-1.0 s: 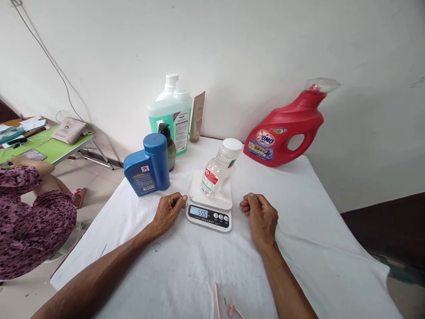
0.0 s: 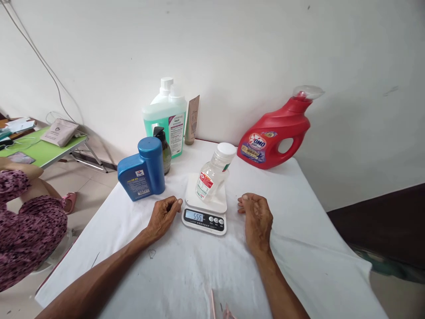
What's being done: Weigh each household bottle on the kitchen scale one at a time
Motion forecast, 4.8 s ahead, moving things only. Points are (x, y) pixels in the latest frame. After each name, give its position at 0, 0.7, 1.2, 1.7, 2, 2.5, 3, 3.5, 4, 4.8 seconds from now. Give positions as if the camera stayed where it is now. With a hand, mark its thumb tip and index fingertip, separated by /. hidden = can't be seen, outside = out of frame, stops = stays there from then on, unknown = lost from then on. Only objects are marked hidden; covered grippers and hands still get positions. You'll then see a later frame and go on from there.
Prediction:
small clear bottle with white cap and red label: (213, 172) (216, 170) (238, 126) (233, 128) (230, 126) stops
beige Rejoice conditioner tube: (192, 120) (192, 120) (192, 120) (192, 120) (192, 120) (194, 118) (205, 127) (225, 146) (219, 159) (223, 161)
right hand: (244, 193)/(244, 198) (202, 181)/(219, 173) (224, 133)/(242, 125) (220, 133)/(235, 127) (222, 134)/(243, 120) (186, 127)/(196, 121) unknown

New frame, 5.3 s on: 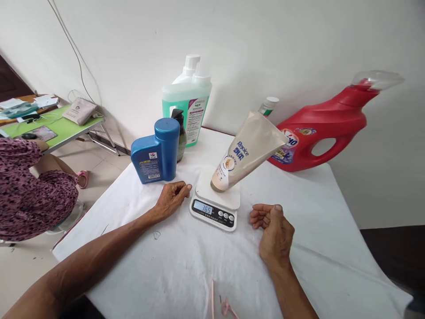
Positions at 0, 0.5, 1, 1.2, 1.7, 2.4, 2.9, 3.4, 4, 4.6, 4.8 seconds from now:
beige Rejoice conditioner tube: (246, 152) (246, 152) (246, 152) (246, 152) (246, 152) (281, 132) (274, 127) (270, 122) stops
blue motor oil bottle: (155, 154) (155, 154) (155, 154) (155, 154) (155, 154) (155, 154) (155, 154) (155, 154) (154, 154) (169, 141) (211, 144)
left hand: (192, 185)/(185, 199) (192, 185)/(186, 200) (192, 184)/(186, 199) (192, 183)/(186, 198) (191, 183)/(185, 199) (191, 182)/(185, 199) (192, 182)/(187, 199) (190, 185)/(187, 199) (163, 178)/(158, 196) (180, 201)/(166, 212) (179, 194)/(166, 206)
right hand: (278, 202)/(254, 208) (272, 200)/(252, 208) (271, 201)/(251, 209) (271, 201)/(251, 209) (256, 197)/(259, 195) (236, 151)/(243, 151) (250, 138)/(263, 136) (245, 142)/(268, 141) (149, 161)/(161, 151) (159, 146)/(173, 134) (197, 148)/(212, 127)

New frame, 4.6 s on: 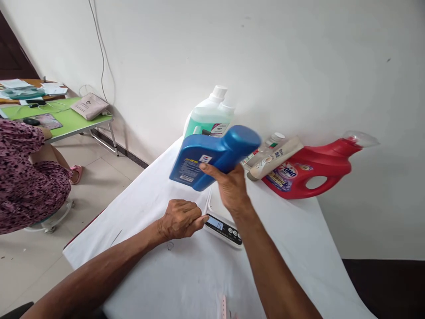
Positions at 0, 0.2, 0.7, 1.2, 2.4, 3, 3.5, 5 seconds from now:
blue motor oil bottle: (209, 159) (252, 170) (269, 189) (271, 191) (274, 192) (274, 192) (274, 192) (322, 187)
left hand: (206, 215)/(189, 223) (202, 207)/(188, 217) (196, 192)/(186, 207) (197, 192)/(187, 207) (202, 195)/(189, 210) (212, 213)/(200, 225) (213, 211)/(198, 225) (212, 210)/(196, 223)
right hand: (199, 162)/(207, 152) (236, 171)/(247, 154) (254, 190)/(264, 178) (257, 191)/(266, 182) (288, 229)/(264, 232) (282, 227)/(261, 231) (275, 221)/(271, 221) (308, 182)/(324, 184)

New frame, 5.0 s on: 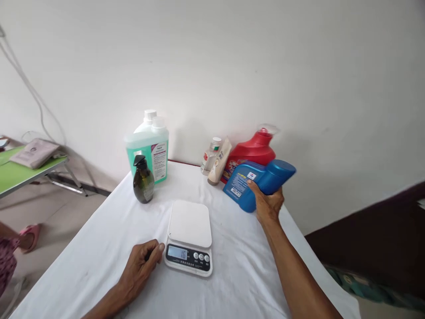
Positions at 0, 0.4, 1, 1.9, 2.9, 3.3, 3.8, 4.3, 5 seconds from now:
dark green pump bottle: (143, 181) (143, 181) (142, 185) hidden (202, 200) stops
right hand: (248, 180)/(263, 177) (241, 200)/(260, 188) (125, 176)/(140, 169) unknown

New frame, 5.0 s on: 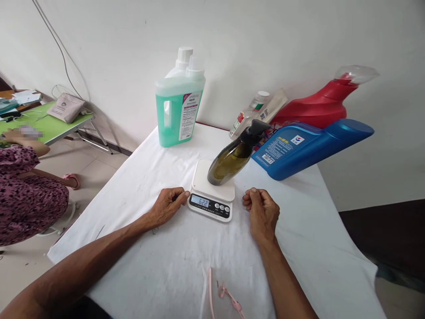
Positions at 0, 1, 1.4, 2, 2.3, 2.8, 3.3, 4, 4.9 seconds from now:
dark green pump bottle: (234, 156) (231, 158) (274, 141) (253, 146) (258, 144) (276, 143) stops
large jug of green liquid: (179, 105) (179, 105) (179, 105) (179, 105) (179, 105) (176, 108) (176, 112) (223, 122) (227, 141)
left hand: (190, 191)/(179, 206) (191, 191)/(179, 205) (190, 190)/(179, 205) (191, 190)/(180, 205) (186, 181)/(177, 195) (177, 104)/(163, 107) (174, 103)/(161, 114) (235, 101)/(188, 127) (238, 129)/(202, 145)
right hand: (251, 187)/(245, 195) (225, 138)/(232, 140) (279, 116)/(284, 121) (257, 122)/(271, 126) (256, 138)/(281, 135) (265, 178)/(255, 185) (268, 175)/(257, 187) (277, 175)/(257, 185) (269, 175)/(253, 185)

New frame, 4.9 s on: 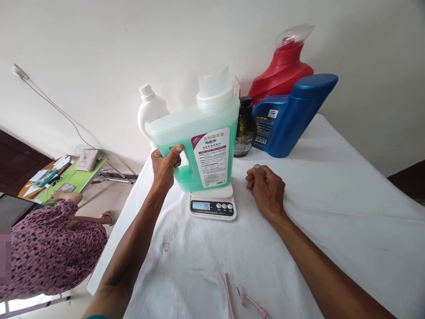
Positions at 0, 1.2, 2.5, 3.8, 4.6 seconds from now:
large jug of green liquid: (199, 146) (206, 144) (206, 144) (208, 151) (341, 133)
left hand: (182, 141)/(172, 160) (175, 168)/(174, 182) (175, 169)/(175, 183) (184, 139)/(181, 146) (300, 117)/(285, 119)
right hand: (254, 162)/(248, 176) (247, 165)/(244, 179) (244, 162)/(245, 169) (214, 155)/(217, 130) (343, 133)/(346, 124)

